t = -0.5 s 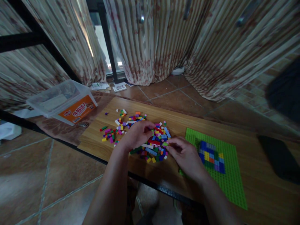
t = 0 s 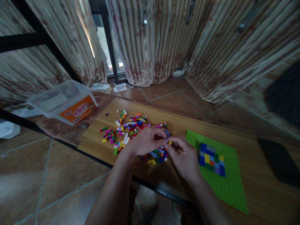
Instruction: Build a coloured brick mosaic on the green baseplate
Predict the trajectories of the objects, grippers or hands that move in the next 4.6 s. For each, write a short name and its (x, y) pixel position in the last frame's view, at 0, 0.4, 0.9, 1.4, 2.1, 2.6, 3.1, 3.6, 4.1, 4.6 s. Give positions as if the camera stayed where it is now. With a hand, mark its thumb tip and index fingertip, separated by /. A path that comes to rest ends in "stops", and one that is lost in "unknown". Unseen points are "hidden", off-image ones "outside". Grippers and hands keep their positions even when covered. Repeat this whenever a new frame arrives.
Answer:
red brick: hidden hidden hidden hidden hidden (158, 124) (177, 131) (175, 133) stops
left hand: (167, 144)/(169, 144) (166, 138)/(169, 140) (169, 140)/(171, 144) (166, 142)/(169, 144) (131, 122)/(135, 118) (159, 127)/(160, 124) (179, 132)/(181, 132) (176, 132)/(175, 129) (179, 138)/(178, 133) (178, 137)/(178, 132)
right hand: (166, 144)/(166, 142) (168, 143)/(168, 138) (170, 141)/(170, 139) (168, 143)/(168, 141) (169, 143)/(169, 142) (170, 140)/(169, 137) (178, 137)/(178, 134) (182, 135)/(180, 132) (181, 136)/(178, 135) (181, 136)/(178, 135)

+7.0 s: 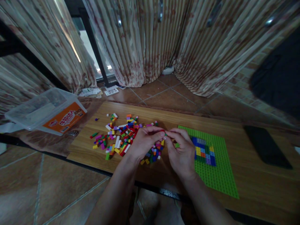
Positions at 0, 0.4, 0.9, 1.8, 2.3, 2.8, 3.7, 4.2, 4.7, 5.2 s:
red brick: (155, 128) (153, 128) (156, 128) (160, 130) (158, 129) (160, 132) (164, 138) (201, 139) (216, 143) (198, 145)
left hand: (167, 134)/(166, 132) (156, 123)/(157, 126) (159, 128)/(161, 127) (163, 131)/(164, 127) (159, 130)/(161, 126) (166, 136)/(168, 133) (165, 136)/(162, 130) (185, 139)/(180, 134) (196, 146)/(192, 142) (193, 148)/(193, 142)
right hand: (167, 136)/(163, 133) (163, 137)/(160, 135) (164, 134)/(162, 132) (166, 133)/(164, 141) (160, 137)/(158, 133) (165, 134)/(162, 140) (164, 142)/(159, 132) (202, 143)/(200, 138) (217, 147)/(215, 142) (201, 147)/(199, 142)

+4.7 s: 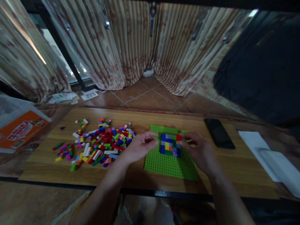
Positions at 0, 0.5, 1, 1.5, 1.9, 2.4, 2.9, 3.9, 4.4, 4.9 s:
red brick: (179, 137) (167, 141) stops
left hand: (160, 143)/(160, 139) (161, 145)/(163, 139) (162, 147)/(164, 138) (166, 149)/(169, 143) (165, 148)/(169, 143) (161, 148)/(161, 139) (162, 149)/(160, 145) (161, 152)/(162, 150) (145, 143)/(149, 142) (70, 127)/(74, 126)
right hand: (179, 141)/(178, 137) (169, 143)/(167, 139) (168, 143)/(168, 139) (167, 141)/(168, 139) (168, 141)/(168, 140) (174, 134)/(175, 134) (167, 138)/(169, 136) (162, 136)/(164, 136) (152, 134)/(155, 133) (91, 167)/(95, 153)

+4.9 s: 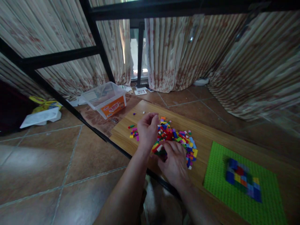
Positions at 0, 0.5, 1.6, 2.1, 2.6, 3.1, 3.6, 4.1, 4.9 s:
white, pink and yellow brick cluster: (160, 149) (166, 144) (186, 137) (191, 139) (191, 141) (184, 138) hidden hidden hidden
left hand: (158, 116)/(159, 116) (157, 128)/(161, 126) (188, 143)/(189, 144) (192, 144)/(194, 147) (189, 146)/(194, 148) (179, 143)/(182, 143) (186, 143)/(186, 147) (183, 145)/(180, 146) (175, 138)/(178, 139)
right hand: (156, 153)/(160, 143) (159, 147)/(164, 140) (191, 143)/(187, 143) (193, 143)/(188, 143) (192, 144)/(188, 145) (191, 146)/(187, 146) (187, 147)/(182, 146) (192, 147)/(189, 145) (196, 147)/(192, 144)

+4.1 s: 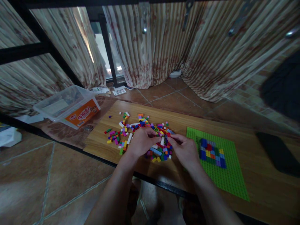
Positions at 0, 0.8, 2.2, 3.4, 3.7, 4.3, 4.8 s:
long light blue brick: (172, 133) (170, 132) (176, 132) (229, 150) (226, 149) stops
left hand: (161, 139)/(158, 140) (154, 134)/(156, 133) (156, 129)/(158, 129) (206, 151)/(205, 140) (207, 152)/(203, 139) (208, 151)/(204, 139) (208, 152)/(205, 140)
right hand: (169, 138)/(168, 137) (173, 137)/(170, 135) (178, 135)/(175, 135) (230, 150)/(227, 153) (225, 150)/(222, 151) (222, 149)/(221, 152) (220, 149)/(220, 152)

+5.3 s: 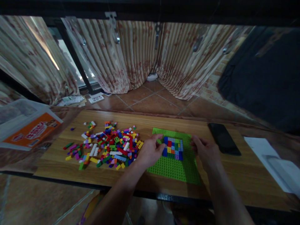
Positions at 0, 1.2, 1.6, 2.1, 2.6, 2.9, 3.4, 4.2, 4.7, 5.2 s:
small lime green brick: hidden hidden hidden (116, 142) (146, 132) (168, 132) (178, 133) (174, 142) stops
left hand: (164, 145)/(164, 137) (98, 122)/(101, 121) (102, 123)/(104, 122) (104, 124)/(106, 123) (119, 128)/(122, 127) (121, 128)/(124, 127) (128, 130)/(130, 130) (133, 130)/(135, 129) (133, 130)/(136, 129) (130, 130)/(132, 128)
right hand: (192, 136)/(190, 142) (125, 150)/(124, 145) (118, 144)/(116, 137) (117, 141)/(115, 139) (150, 132)/(149, 129) (167, 134)/(170, 128) (179, 135)/(180, 133) (175, 145)/(176, 142) (174, 144)/(175, 144) (181, 139)/(181, 137)

